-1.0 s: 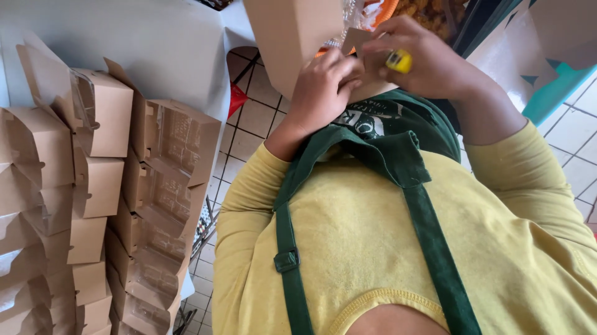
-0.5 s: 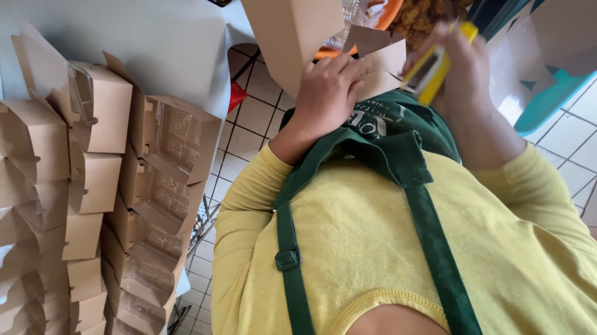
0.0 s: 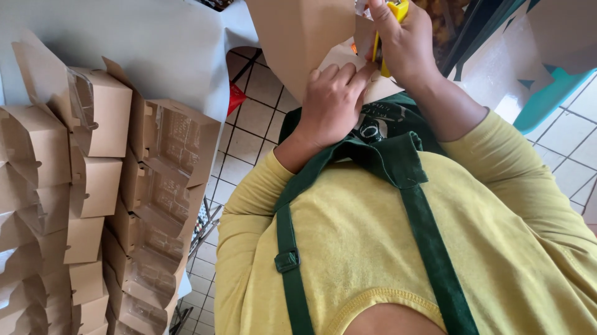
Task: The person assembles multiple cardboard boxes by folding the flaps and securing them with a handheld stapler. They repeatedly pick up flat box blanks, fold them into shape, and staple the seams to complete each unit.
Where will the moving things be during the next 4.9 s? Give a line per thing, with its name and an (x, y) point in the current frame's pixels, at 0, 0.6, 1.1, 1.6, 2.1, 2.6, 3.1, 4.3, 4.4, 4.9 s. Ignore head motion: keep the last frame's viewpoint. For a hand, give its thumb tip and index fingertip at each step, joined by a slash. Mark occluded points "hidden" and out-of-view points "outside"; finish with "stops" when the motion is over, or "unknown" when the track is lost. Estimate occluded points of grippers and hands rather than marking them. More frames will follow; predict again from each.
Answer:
brown cardboard box: (326, 42) (317, 39) (302, 39) (301, 44) (325, 66) (335, 68) (345, 78) (331, 79) (331, 79) (337, 82)
yellow handheld stapler: (387, 33) (358, 39) (349, 35) (455, 46) (408, 87) (366, 85) (383, 109) (353, 115) (355, 117) (387, 109)
left hand: (362, 88)/(373, 63) (336, 82)/(340, 76) (336, 79)/(336, 67) (243, 64)/(252, 51) (288, 95)/(287, 79) (266, 58)/(263, 37) (339, 94)/(353, 65) (305, 74)/(293, 88) (300, 70)/(291, 82) (325, 104)/(324, 78)
right hand: (376, 4)/(370, 17) (361, 5)/(353, 32) (349, 6)/(345, 36) (425, 47)/(442, 3) (386, 121)/(376, 83) (368, 91)/(352, 56) (373, 114)/(345, 89) (348, 109)/(330, 98) (354, 111)/(332, 101) (368, 103)/(353, 95)

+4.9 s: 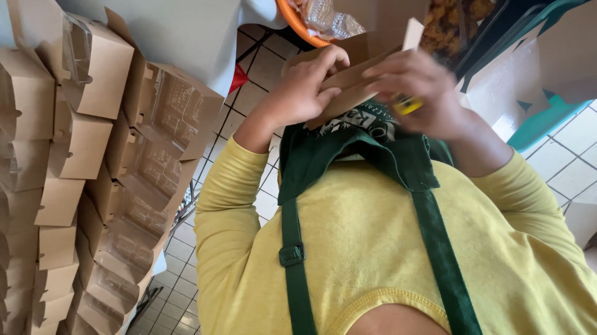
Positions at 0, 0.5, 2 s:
brown cardboard box: (359, 70) (357, 72) (340, 65)
yellow handheld stapler: (407, 104) (439, 45) (398, 43)
left hand: (341, 92)/(345, 65) (324, 86)/(340, 76) (365, 106)/(363, 91)
right hand: (387, 96)/(375, 84) (403, 57)/(416, 38) (384, 23)/(380, 50)

